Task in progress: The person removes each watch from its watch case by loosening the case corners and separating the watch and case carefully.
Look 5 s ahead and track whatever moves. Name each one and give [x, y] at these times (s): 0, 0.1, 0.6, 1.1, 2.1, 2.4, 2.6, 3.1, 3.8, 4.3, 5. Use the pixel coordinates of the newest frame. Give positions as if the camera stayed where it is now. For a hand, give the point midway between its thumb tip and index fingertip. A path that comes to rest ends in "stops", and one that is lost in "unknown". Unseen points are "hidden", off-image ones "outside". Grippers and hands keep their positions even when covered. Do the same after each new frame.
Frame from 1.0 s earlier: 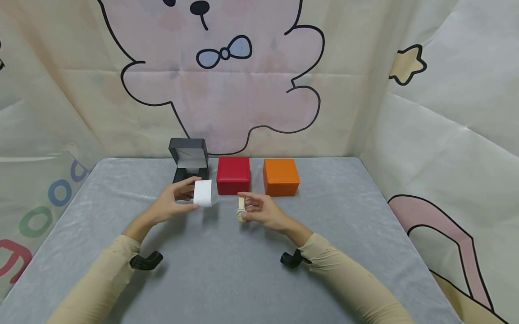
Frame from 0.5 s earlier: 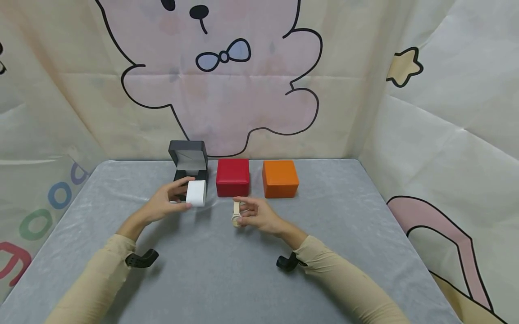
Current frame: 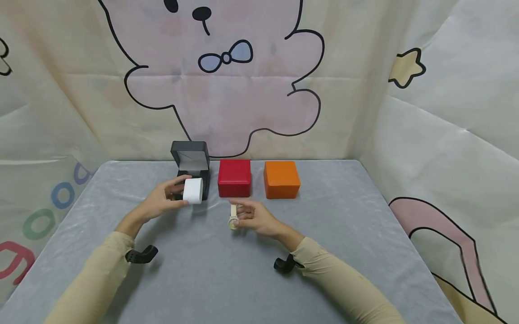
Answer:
white watch cushion: [193, 191] [193, 189] [189, 184] [187, 182] [189, 178] stops
round-faced watch with cream strap: [234, 218] [232, 218] [228, 217] [222, 218] [211, 218] stops
left hand: [191, 189] [190, 188] [188, 184] [186, 181] [188, 176] stops
right hand: [234, 214] [234, 214] [230, 213] [223, 214] [213, 214] stops

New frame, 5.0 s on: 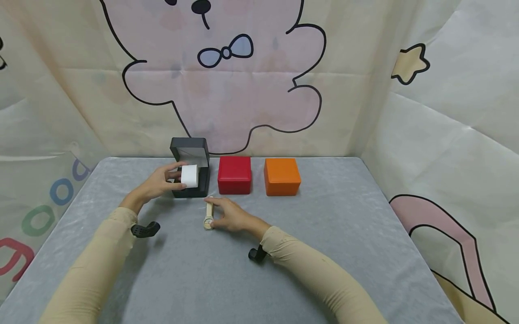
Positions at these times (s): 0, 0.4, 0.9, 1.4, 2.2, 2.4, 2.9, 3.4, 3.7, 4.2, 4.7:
right hand: [209, 214] [209, 214] [209, 214] [209, 215] [210, 216] [210, 215] [209, 214] [209, 212] [214, 209] [227, 205] [237, 200]

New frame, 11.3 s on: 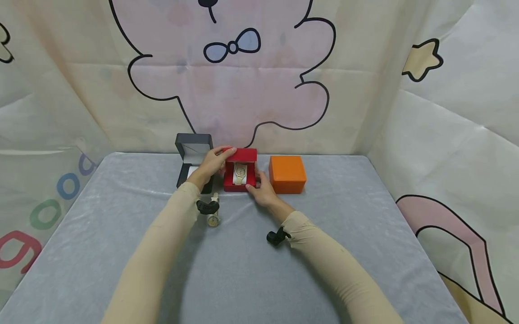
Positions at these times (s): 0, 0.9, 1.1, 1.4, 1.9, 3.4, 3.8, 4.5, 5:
left hand: [237, 148] [230, 141] [229, 142] [227, 143] [226, 150] [242, 172] stops

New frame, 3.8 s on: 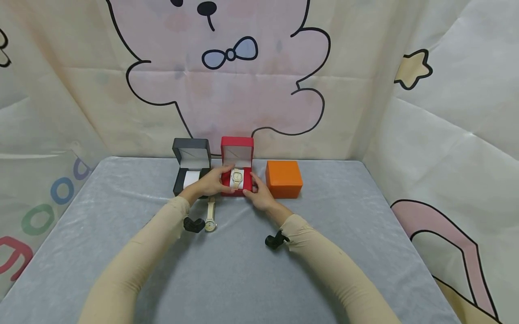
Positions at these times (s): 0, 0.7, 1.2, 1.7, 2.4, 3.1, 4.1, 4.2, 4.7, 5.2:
left hand: [238, 177] [238, 177] [239, 178] [238, 177] [239, 177] [240, 176] [235, 166] [235, 165] [235, 169] [236, 173]

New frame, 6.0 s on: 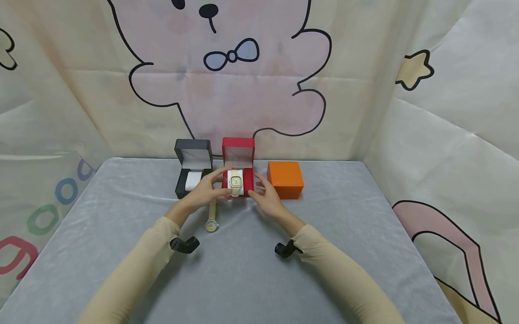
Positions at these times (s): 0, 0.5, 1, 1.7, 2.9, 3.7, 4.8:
square-faced gold watch: [236, 183] [235, 187] [235, 192] [240, 198] [241, 203] stops
white watch cushion: [235, 182] [234, 188] [235, 193] [241, 200] [239, 203] stops
left hand: [235, 179] [234, 184] [233, 190] [241, 197] [240, 199] stops
right hand: [255, 182] [254, 184] [247, 194] [241, 200] [239, 202] stops

